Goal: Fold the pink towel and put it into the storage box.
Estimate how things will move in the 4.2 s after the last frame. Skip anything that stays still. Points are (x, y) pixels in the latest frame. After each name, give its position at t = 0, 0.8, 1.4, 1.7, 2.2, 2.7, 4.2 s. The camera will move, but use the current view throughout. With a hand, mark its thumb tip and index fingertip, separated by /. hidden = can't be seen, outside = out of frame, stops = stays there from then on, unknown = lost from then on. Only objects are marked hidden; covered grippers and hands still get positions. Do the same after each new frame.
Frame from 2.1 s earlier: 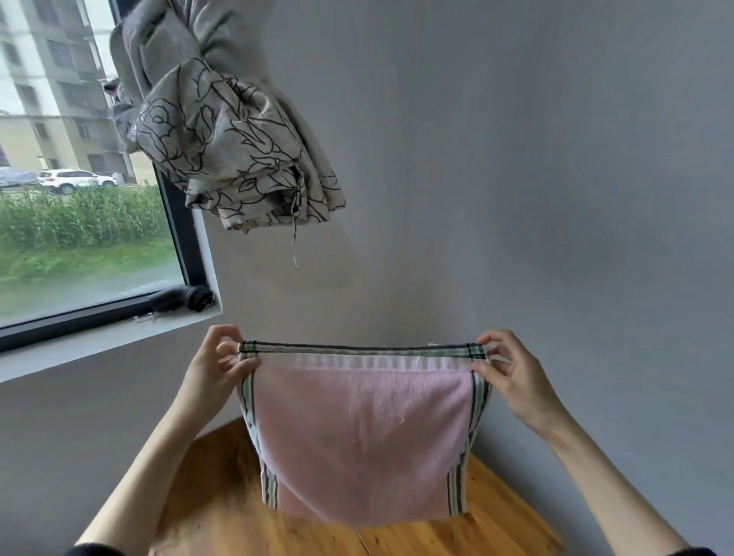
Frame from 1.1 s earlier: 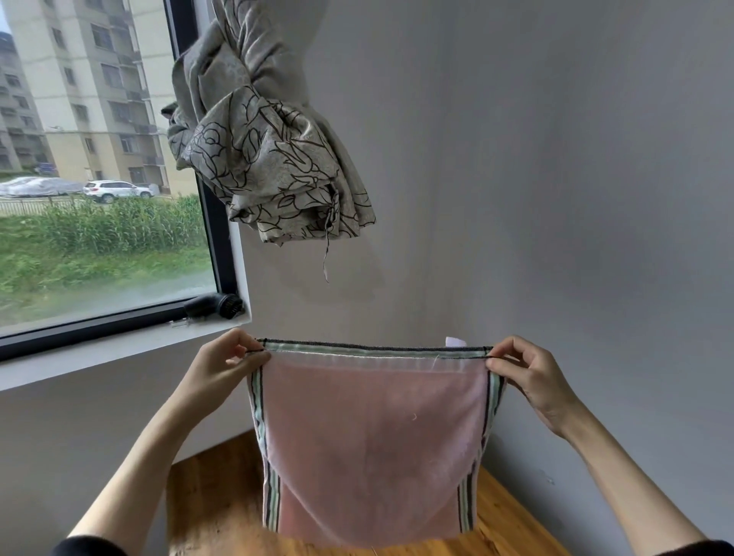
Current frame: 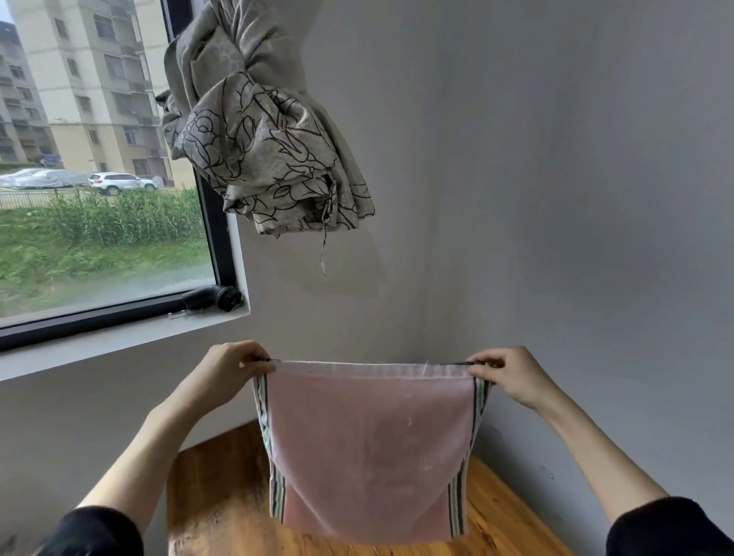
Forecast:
pink towel with striped edges: (369, 447) (354, 521) outside stops
left hand: (270, 365)/(267, 366) (260, 526)/(265, 528) outside (277, 546)/(275, 549) (280, 536)/(274, 536) outside outside
right hand: (468, 368)/(463, 360) (454, 520)/(452, 517) outside (429, 528)/(429, 528) (427, 523)/(427, 519) outside outside

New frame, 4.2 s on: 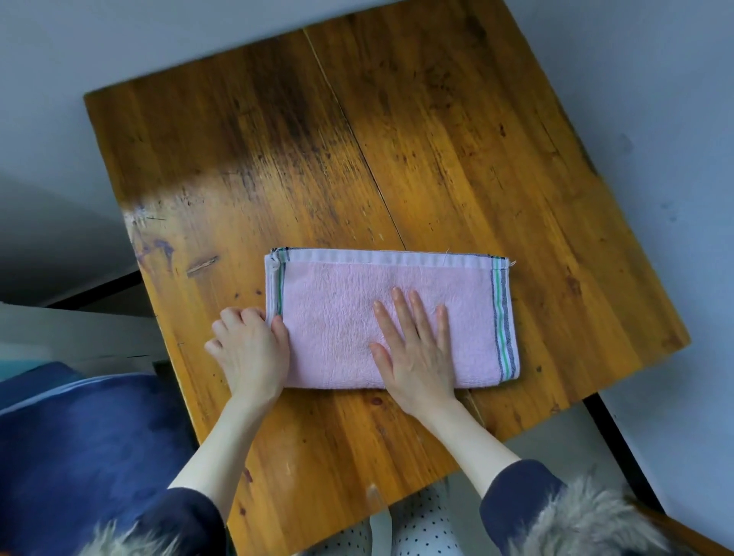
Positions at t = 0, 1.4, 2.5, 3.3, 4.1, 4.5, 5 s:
pink towel with striped edges: (390, 319) (436, 259) (446, 272) (448, 271) (448, 271) (441, 275) (440, 277)
left hand: (269, 317)/(256, 320) (501, 244)/(490, 227) (520, 300)/(514, 286) (437, 245)/(426, 218) (437, 289)/(431, 258) (408, 262)/(379, 246) (406, 264)/(382, 262)
right hand: (375, 342)/(383, 300) (512, 300)/(496, 294) (501, 222)/(490, 221) (461, 245)/(464, 211) (468, 291)/(463, 258) (490, 257)/(504, 254) (467, 260)/(474, 275)

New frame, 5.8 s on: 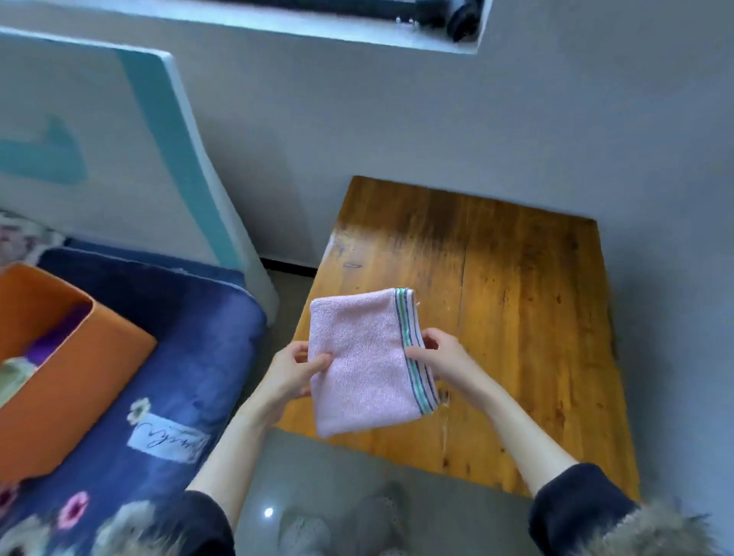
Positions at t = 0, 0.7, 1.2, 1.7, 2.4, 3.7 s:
pink towel with striped edges: (368, 361) outside outside (17, 345) (64, 342) (70, 346)
left hand: (329, 354)/(324, 349) outside outside outside (39, 357)/(40, 363) (84, 356)/(45, 340)
right hand: (402, 347)/(403, 343) (7, 414)/(3, 412) outside (39, 314)/(29, 315) (76, 314)/(77, 317) (100, 344)/(59, 327)

